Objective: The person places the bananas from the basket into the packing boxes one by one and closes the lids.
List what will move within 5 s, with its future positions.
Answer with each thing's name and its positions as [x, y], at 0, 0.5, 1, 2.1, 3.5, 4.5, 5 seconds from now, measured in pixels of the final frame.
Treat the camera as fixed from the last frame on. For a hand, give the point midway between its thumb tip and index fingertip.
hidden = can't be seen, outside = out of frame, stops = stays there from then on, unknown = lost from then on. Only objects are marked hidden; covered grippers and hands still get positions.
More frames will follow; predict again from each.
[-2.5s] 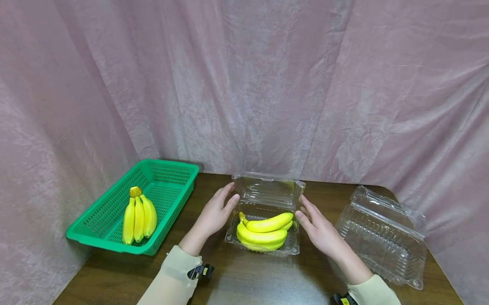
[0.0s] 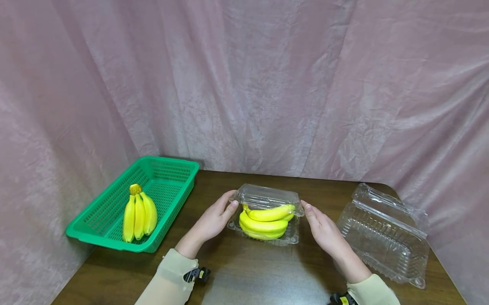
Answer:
clear plastic clamshell box: [266, 213] [267, 212] [266, 210] [266, 210] [268, 204] stops
bunch of yellow bananas: [266, 222] [267, 219] [266, 215] [266, 214] [268, 208] stops
left hand: [236, 195] [238, 201] [239, 206] [232, 208] [233, 214] stops
right hand: [303, 201] [298, 202] [297, 204] [295, 215] [298, 209] stops

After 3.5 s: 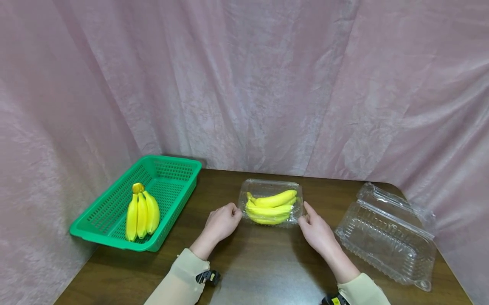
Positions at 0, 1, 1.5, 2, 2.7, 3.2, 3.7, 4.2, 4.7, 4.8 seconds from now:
left hand: [235, 214] [235, 214] [234, 214] [235, 213] [237, 199] [242, 197] [249, 201] [254, 206] stops
right hand: [301, 208] [301, 208] [302, 209] [301, 209] [301, 205] [294, 207] [285, 213] [283, 215] stops

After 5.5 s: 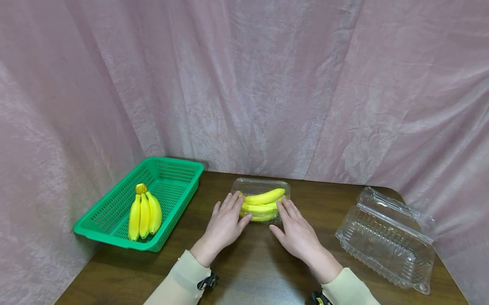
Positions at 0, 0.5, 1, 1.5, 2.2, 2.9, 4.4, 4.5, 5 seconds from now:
clear plastic clamshell box: [261, 201] [254, 199] [249, 196] [245, 193] [240, 190] [238, 187] [235, 185] stops
bunch of yellow bananas: [261, 205] [254, 202] [249, 199] [245, 196] [241, 194] [238, 191] [235, 189] stops
left hand: [245, 205] [240, 202] [234, 198] [231, 195] [231, 197] [228, 193] [224, 190] stops
right hand: [272, 213] [266, 210] [259, 206] [255, 204] [251, 201] [247, 199] stops

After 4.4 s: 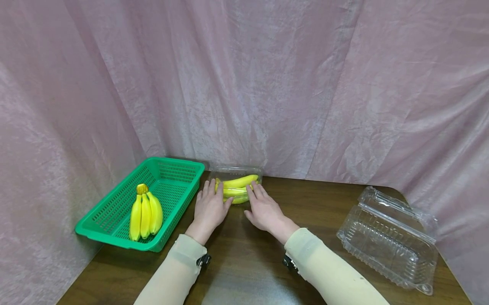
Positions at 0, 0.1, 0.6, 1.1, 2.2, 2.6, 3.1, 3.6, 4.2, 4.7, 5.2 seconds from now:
left hand: [224, 190] [224, 190] [222, 189] [222, 189] [229, 190] [234, 192] [243, 195] unknown

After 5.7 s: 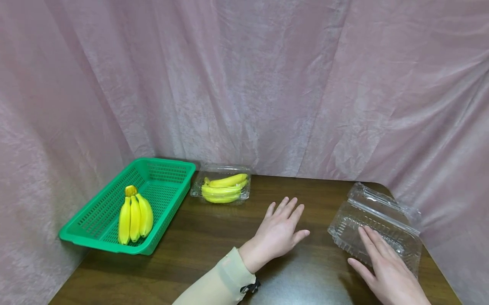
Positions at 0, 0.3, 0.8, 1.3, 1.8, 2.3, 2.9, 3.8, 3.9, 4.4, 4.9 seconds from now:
clear plastic clamshell box: [378, 231] [378, 231] [378, 231] [378, 231] [378, 231] [377, 230] [377, 229] [370, 228] [368, 227] [359, 225] [349, 223]
left hand: [303, 217] [309, 220] [319, 223] [326, 226] [332, 232] [335, 237] unknown
right hand: [350, 241] [359, 242] [369, 242] [376, 244] [385, 244] [390, 248] [391, 250] [384, 248] [382, 247] [374, 245] [365, 241]

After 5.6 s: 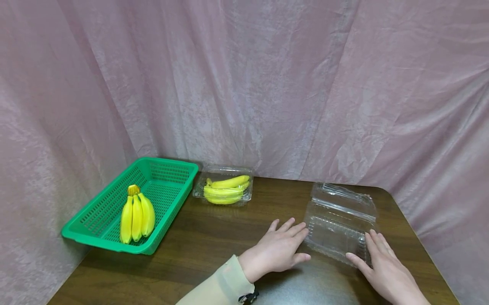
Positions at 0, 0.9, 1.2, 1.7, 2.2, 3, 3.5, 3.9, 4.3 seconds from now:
clear plastic clamshell box: [340, 224] [323, 219] [319, 218] [320, 218] [323, 221] [318, 220] [307, 217] [299, 215] [295, 212]
left hand: [307, 242] [291, 239] [287, 238] [287, 239] [289, 245] [287, 245] [278, 244] [271, 241] [267, 239]
right hand: [354, 241] [336, 235] [332, 234] [332, 236] [337, 241] [333, 239] [323, 235] [314, 230] [309, 226]

